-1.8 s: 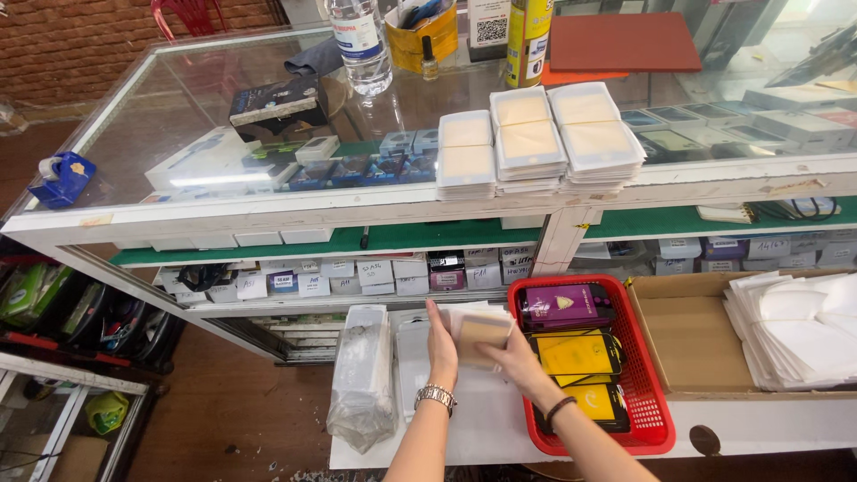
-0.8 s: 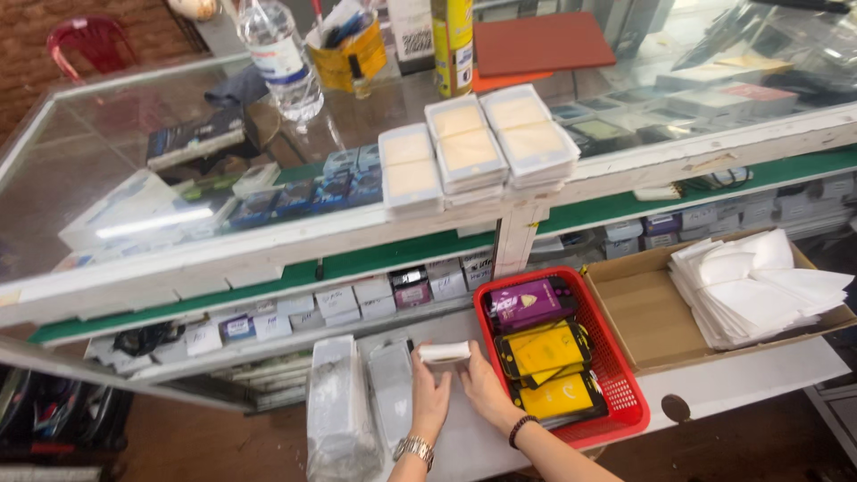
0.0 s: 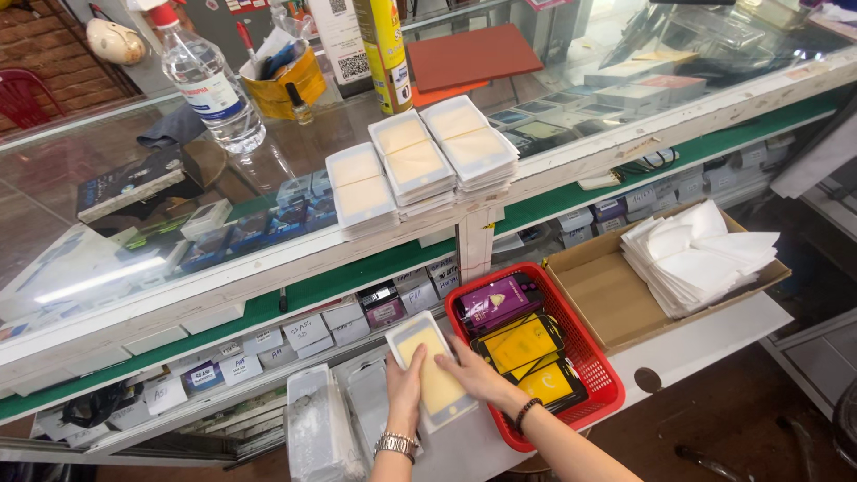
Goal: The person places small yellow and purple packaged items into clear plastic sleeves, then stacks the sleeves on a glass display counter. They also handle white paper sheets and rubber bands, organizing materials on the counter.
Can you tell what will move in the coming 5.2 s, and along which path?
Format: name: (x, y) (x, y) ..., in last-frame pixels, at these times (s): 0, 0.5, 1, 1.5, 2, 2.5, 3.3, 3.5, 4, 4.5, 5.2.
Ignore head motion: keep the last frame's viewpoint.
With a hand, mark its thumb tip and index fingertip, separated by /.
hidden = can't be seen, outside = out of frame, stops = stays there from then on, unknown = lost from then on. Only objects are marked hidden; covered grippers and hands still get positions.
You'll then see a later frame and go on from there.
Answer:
stack of sleeved screen protectors: (431, 371) (443, 383) (478, 411) stops
left hand: (425, 342)/(411, 334) (437, 354)/(404, 351) (532, 306)/(530, 303) (644, 404)/(647, 405) outside unknown
right hand: (438, 351)/(447, 328) (459, 334)/(452, 327) (541, 307)/(531, 305) (671, 407)/(662, 401) outside unknown

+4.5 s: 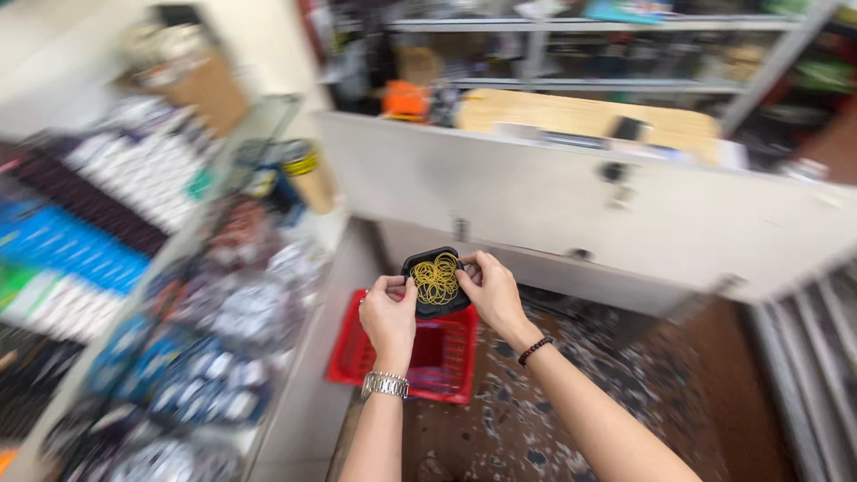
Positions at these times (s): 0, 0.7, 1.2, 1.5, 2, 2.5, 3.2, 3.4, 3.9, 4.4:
black tray of rubber bands: (435, 281) outside outside outside outside outside stops
left hand: (411, 279)/(403, 285) outside outside outside outside outside outside outside outside outside
right hand: (453, 268)/(459, 259) outside outside outside outside outside outside outside outside outside

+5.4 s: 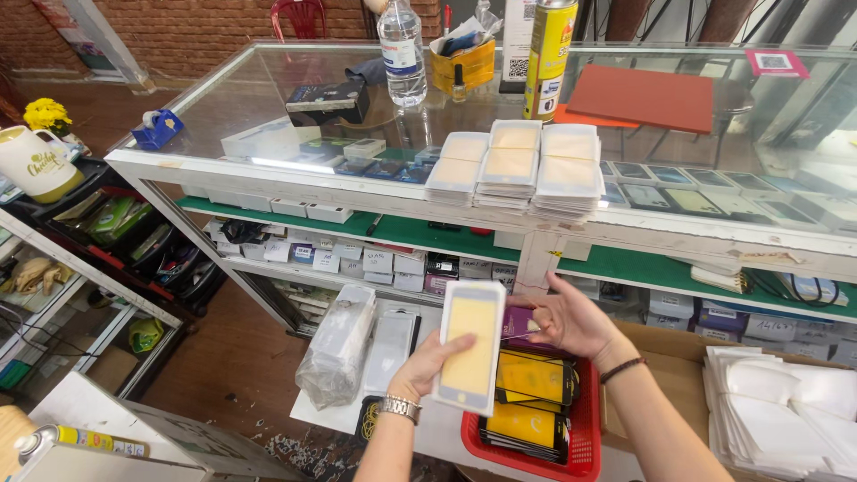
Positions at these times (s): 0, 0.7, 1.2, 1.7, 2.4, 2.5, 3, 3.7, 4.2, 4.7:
stack of sleeved screen protectors: (470, 345) (448, 314) (427, 179) (459, 155) stops
yellow rubber band: (536, 321) (451, 305) (427, 173) (459, 152) stops
bundle of empty white sleeves: hidden hidden hidden hidden (758, 417) (758, 417) (706, 390) (624, 372) (614, 353) (522, 351)
yellow rubber band: hidden hidden hidden hidden (757, 411) (757, 411) (701, 378) (611, 353) (663, 337) hidden
left hand: (478, 335)/(487, 324) (455, 299)/(452, 281) (426, 208)/(408, 190) (434, 162)/(405, 145) (713, 411)/(697, 400) (727, 420)/(701, 398) (717, 390)/(684, 375) (628, 374)/(607, 342) (606, 362)/(601, 324) (528, 335)/(519, 333)
right hand: (547, 266)/(500, 295) (487, 303)/(479, 307) (436, 227)/(454, 181) (482, 266)/(476, 259) (783, 403)/(818, 402) (771, 408)/(811, 414) (728, 384)/(751, 381) (621, 362)/(630, 355) (673, 302)/(658, 306) (614, 348)/(630, 333)

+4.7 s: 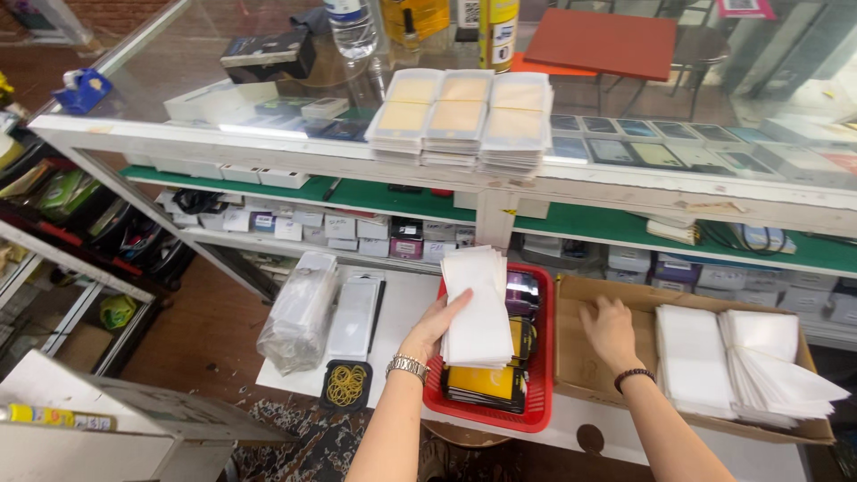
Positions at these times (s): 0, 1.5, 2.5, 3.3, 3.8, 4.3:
bundle of empty white sleeves: (477, 307) (354, 292) (348, 304) stops
translucent white sleeve: hidden hidden hidden (399, 307) (470, 374) (458, 349)
yellow and black screen protector: hidden hidden (477, 333) (482, 338) (505, 343) (538, 292)
left hand: (479, 291)/(476, 289) (345, 271)/(324, 261) (330, 275)/(316, 249) (396, 270)/(395, 267) (485, 334)/(483, 342) (467, 308)/(472, 311)
right hand: (565, 299)/(582, 284) (370, 281)/(373, 278) (465, 341)/(470, 303) (506, 358)/(489, 314) (489, 340)/(482, 348) (533, 301)/(530, 307)

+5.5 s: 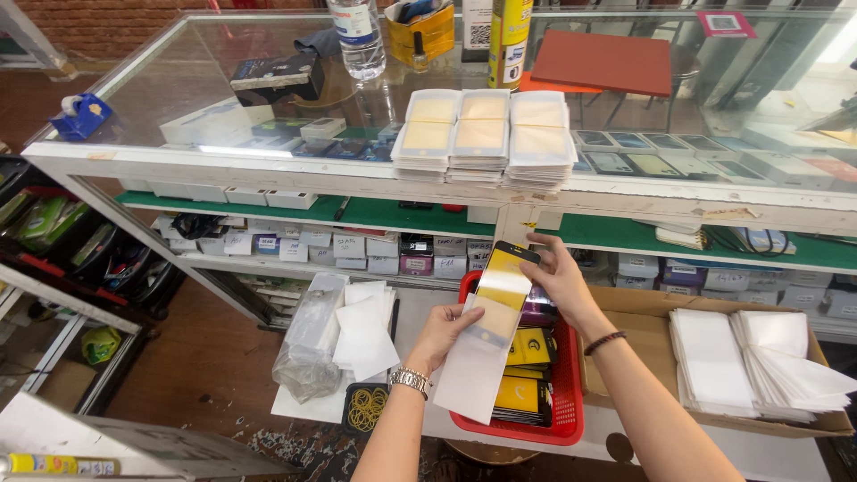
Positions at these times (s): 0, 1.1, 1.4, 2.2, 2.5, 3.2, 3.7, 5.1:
translucent white sleeve: (477, 359) (432, 338) (432, 338) (432, 338) (432, 338) (432, 338) hidden hidden
yellow and black screen protector: (501, 295) (432, 338) (432, 338) (432, 338) (432, 338) (432, 338) hidden hidden
translucent white sleeve: (367, 337) (383, 334) (389, 339) (443, 314) (471, 311) (519, 321) (516, 336) (471, 355)
yellow and black screen protector: (525, 347) (502, 351) (514, 343) (472, 261) (528, 201) (579, 226) (562, 247) (524, 263)
left hand: (487, 306)/(494, 309) (378, 323)/(340, 301) (376, 324)/(347, 309) (451, 259)/(457, 264) (498, 278)/(494, 272) (539, 289)/(533, 281) (518, 287)/(518, 285) (480, 316)/(480, 311)
right hand: (513, 266)/(514, 248) (509, 345)/(505, 353) (521, 334)/(517, 347) (474, 255)/(468, 253) (534, 200)/(521, 192) (575, 218)/(559, 211) (554, 242)/(541, 237) (533, 263)/(525, 252)

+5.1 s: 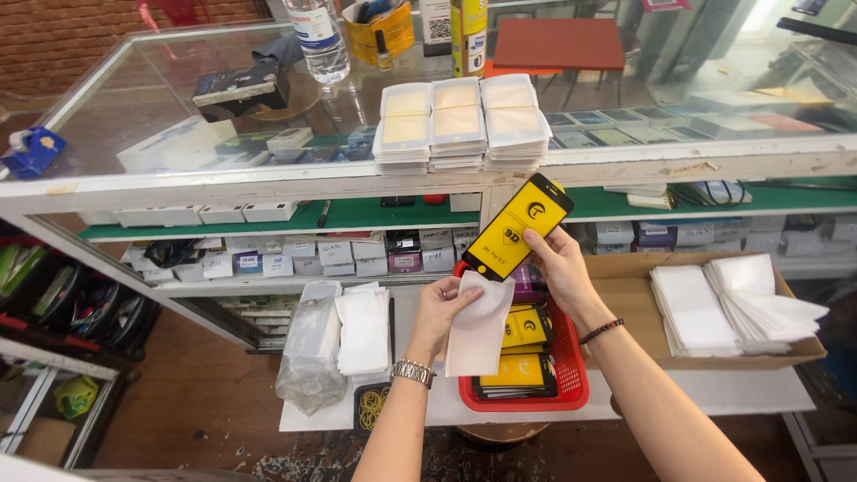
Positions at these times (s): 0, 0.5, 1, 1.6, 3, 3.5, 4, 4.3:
translucent white sleeve: (478, 324) (473, 328) (421, 322) (413, 328) (413, 328) hidden hidden hidden
yellow and black screen protector: (518, 226) (495, 248) (421, 322) (413, 328) hidden hidden hidden hidden
translucent white sleeve: hidden hidden hidden (361, 325) (404, 312) (466, 334) (456, 340) (421, 326)
yellow and black screen protector: (522, 327) (522, 327) (522, 327) (491, 315) (436, 323) (485, 241) (477, 268) (419, 325)
left hand: (481, 288)/(480, 283) (472, 288)/(477, 283) (418, 269)/(411, 273) (460, 275)/(458, 278) (404, 276)/(408, 280) (473, 309)/(469, 305) (458, 296)/(464, 298) (423, 282)/(425, 285)
right hand: (525, 227)/(516, 219) (497, 248)/(488, 243) (466, 271)/(464, 258) (514, 316)/(500, 301) (437, 303)/(430, 300) (509, 231)/(507, 216) (487, 257)/(489, 221) (467, 283)/(464, 274)

